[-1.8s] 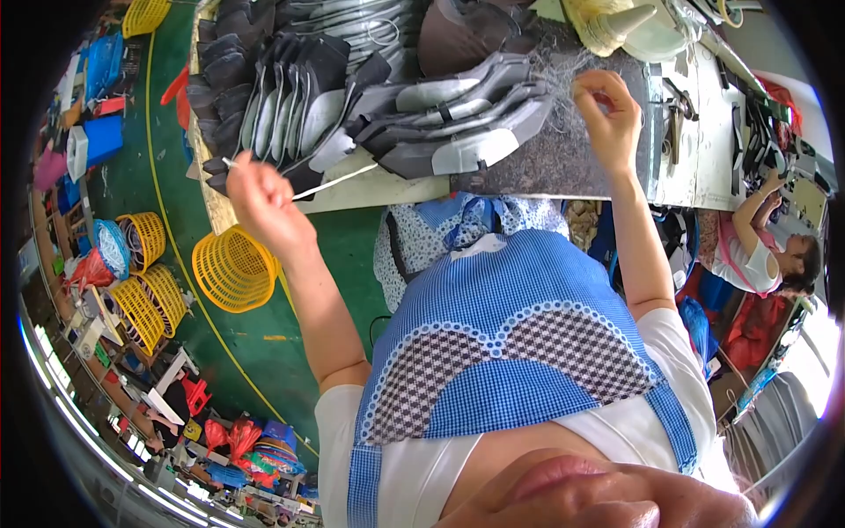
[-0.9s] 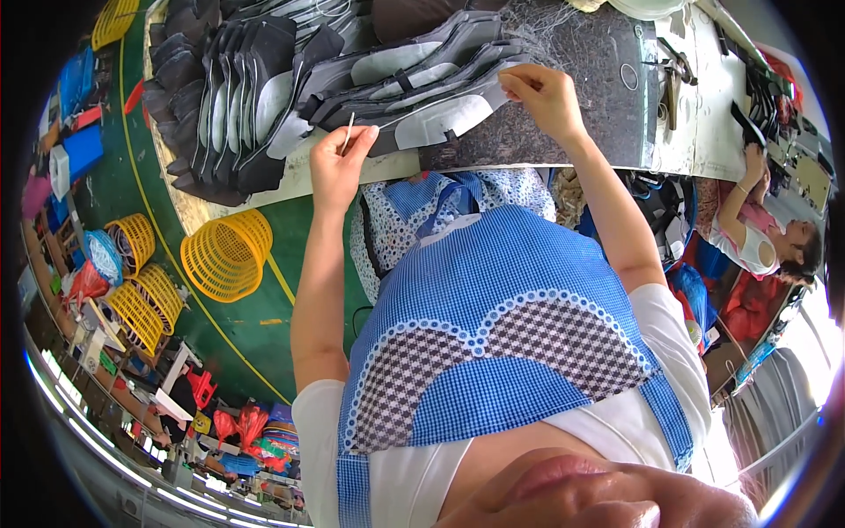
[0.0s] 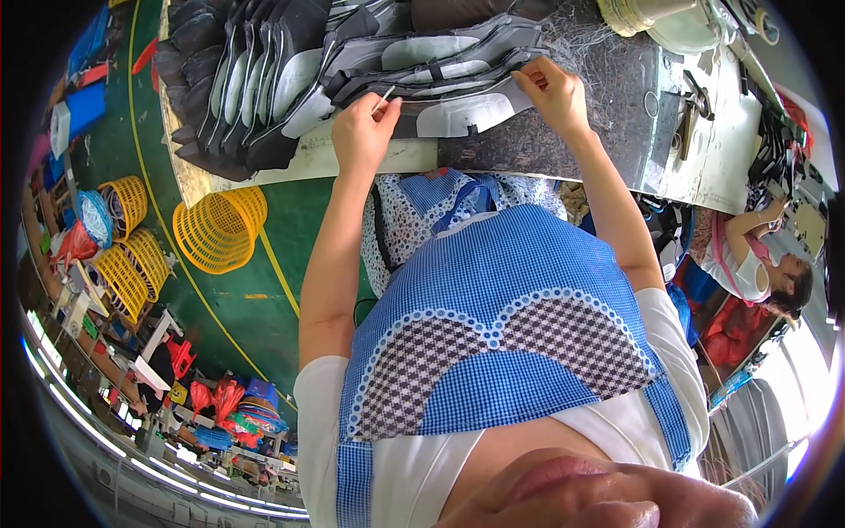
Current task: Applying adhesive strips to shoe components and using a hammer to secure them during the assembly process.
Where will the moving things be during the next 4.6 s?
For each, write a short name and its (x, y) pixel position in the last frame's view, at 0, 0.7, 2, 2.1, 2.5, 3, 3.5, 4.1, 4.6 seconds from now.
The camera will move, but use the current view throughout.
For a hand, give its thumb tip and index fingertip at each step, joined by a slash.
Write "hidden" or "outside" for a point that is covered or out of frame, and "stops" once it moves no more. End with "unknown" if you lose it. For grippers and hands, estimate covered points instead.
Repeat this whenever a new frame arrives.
white adhesive strip: (442, 96) (427, 113) (419, 128) (428, 121) (446, 107) (441, 78) (459, 128) (442, 130) (425, 82)
left hand: (400, 103)/(384, 114) (437, 109)/(460, 127) (437, 110)/(442, 90) (463, 117)/(468, 109) (412, 127)/(412, 127) (395, 85)/(384, 92) (530, 241)/(508, 192) (441, 89)/(440, 82) (352, 122)/(352, 95)
right hand: (519, 77)/(529, 75) (446, 92)/(441, 95) (484, 112)/(480, 99) (479, 118)/(474, 100) (529, 101)/(526, 99) (510, 65)/(519, 64) (448, 88)/(443, 130) (459, 91)/(455, 63) (521, 88)/(521, 80)

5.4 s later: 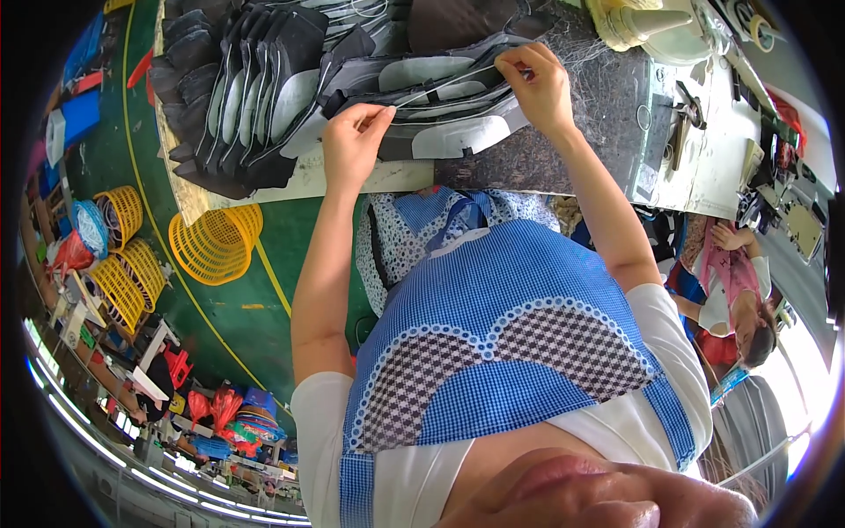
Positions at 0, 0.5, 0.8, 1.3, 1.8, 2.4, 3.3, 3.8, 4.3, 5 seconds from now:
white adhesive strip: (436, 90) (425, 80) (399, 104) (423, 108) (425, 104) (448, 121) (424, 62) (258, 228) (151, 126) hidden
left hand: (392, 110)/(388, 114) (368, 95)/(356, 103) (424, 107)/(410, 104) (367, 108)/(399, 80) (427, 115)/(427, 121) (427, 137)/(431, 116) (370, 65)/(357, 76) (210, 184)/(226, 195) (148, 156)/(150, 143) (131, 82)/(157, 76)
right hand: (505, 65)/(506, 62) (506, 56)/(509, 50) (417, 104)/(414, 94) (478, 129)/(475, 119) (439, 108)/(437, 96) (471, 130)/(470, 121) (496, 48)/(503, 40) (532, 39)/(532, 36) (513, 42)/(511, 41) outside

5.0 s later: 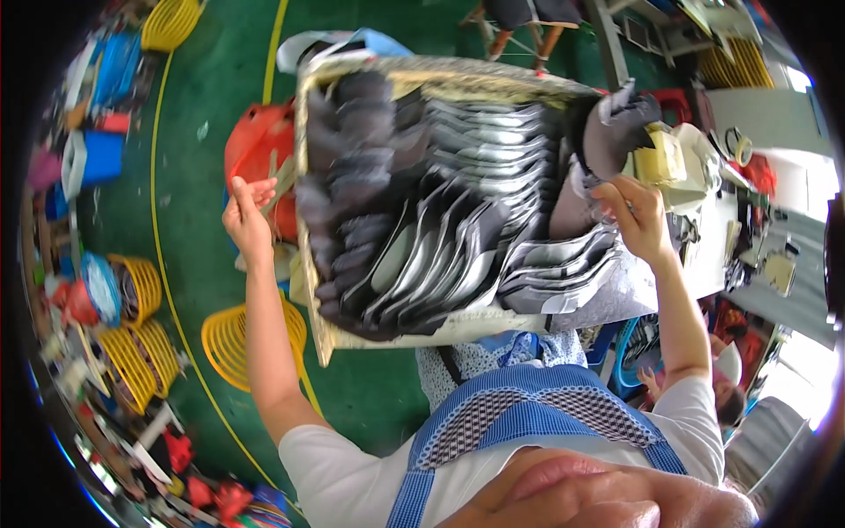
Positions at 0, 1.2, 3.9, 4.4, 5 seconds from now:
red plastic bag: hidden (562, 100) (716, 315) (673, 380) (622, 358)
left hand: (238, 183)/(268, 186) (207, 229)/(225, 207) (742, 294)/(752, 281) (686, 370)/(693, 371) (640, 342)/(636, 345)
right hand: (609, 192)/(609, 198) (632, 110)/(632, 116) (744, 316)/(741, 303) (686, 393)/(685, 385) (604, 379)/(604, 375)

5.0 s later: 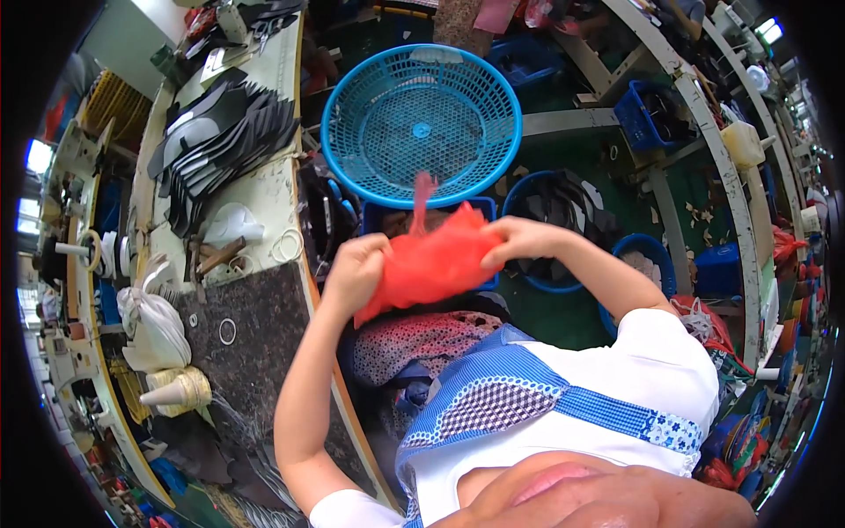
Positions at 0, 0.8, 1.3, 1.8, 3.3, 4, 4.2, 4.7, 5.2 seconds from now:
red plastic bag: (433, 261) (427, 256) (423, 266) (398, 288) (434, 288) (425, 285) (421, 294) (433, 253) (414, 276)
left hand: (378, 258)/(388, 262) (401, 319)/(380, 321) (315, 380)/(317, 323) (373, 395)/(292, 282) (428, 356)/(416, 343) (393, 335)/(382, 321) (379, 333)/(373, 323) (390, 304)/(388, 295) (375, 301)/(362, 284)
right hand: (492, 264)/(488, 255) (465, 208)/(453, 198) (506, 283)/(507, 282) (490, 235)/(469, 218) (443, 291)/(433, 280) (402, 256)/(398, 238) (408, 250)/(403, 232) (458, 246)/(451, 242) (443, 244)/(448, 245)

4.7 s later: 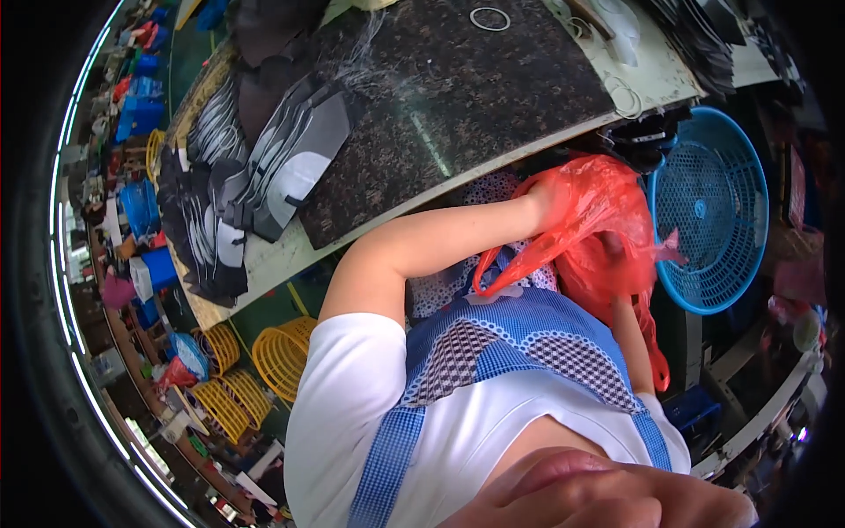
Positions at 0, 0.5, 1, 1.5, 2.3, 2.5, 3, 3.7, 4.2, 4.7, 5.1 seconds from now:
red plastic bag: (594, 231) (572, 218) (585, 232) (574, 219) (593, 242) stops
stack of grey and black shoe uppers: (293, 152) (293, 152) (293, 152) (293, 152) (302, 172) (292, 189) (238, 204) (233, 217) stops
left hand: (555, 206)/(558, 199) (554, 188)/(568, 169) (567, 220)/(578, 205) (520, 222)/(517, 218) (302, 135)/(269, 145) (299, 136)/(270, 154) (221, 175)/(199, 164) (455, 86)/(372, 49) (371, 17)/(308, 25) (468, 126)/(402, 76) (484, 64)/(408, 33)
right hand: (597, 251)/(598, 243) (608, 245)/(603, 246) (623, 265)/(628, 250) (602, 278)/(606, 248) (492, 104)/(487, 104) (404, 172)/(397, 158) (345, 179)/(335, 158) (530, 18)/(538, 28) (523, 29)/(530, 39) (533, 34)/(540, 43) (522, 29)/(528, 36)

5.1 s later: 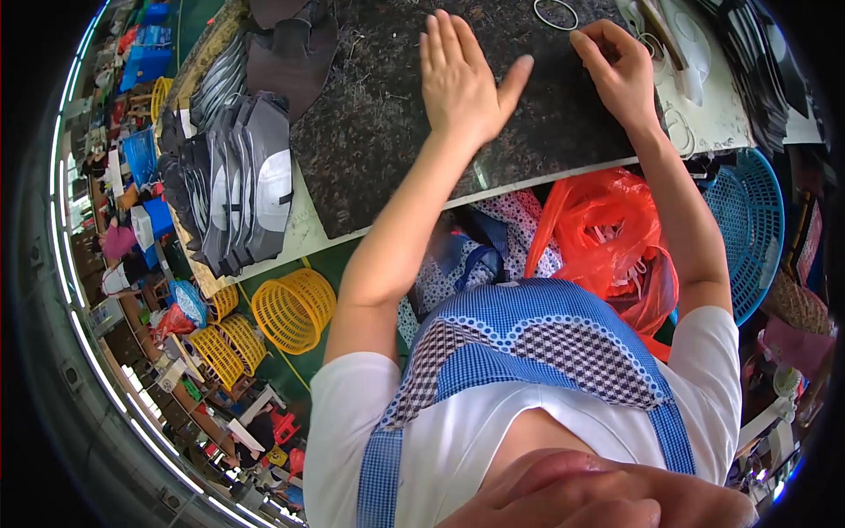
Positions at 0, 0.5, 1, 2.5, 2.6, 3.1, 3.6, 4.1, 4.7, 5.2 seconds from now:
left hand: (530, 67)/(452, 16) (500, 116)/(424, 56) (562, 201)/(521, 125) (310, 98)/(298, 79) (306, 94)/(299, 75) (296, 100)/(296, 79) (298, 96)/(295, 76) (310, 89)/(313, 74) unknown
right hand: (577, 37)/(581, 44) (582, 44)/(587, 50) (579, 38)/(585, 41) (373, 162)/(365, 99) (352, 104)/(355, 44) (368, 135)/(361, 74) (390, 152)/(370, 97) (385, 70)/(387, 13) (343, 82)/(344, 32) (354, 110)/(339, 64)

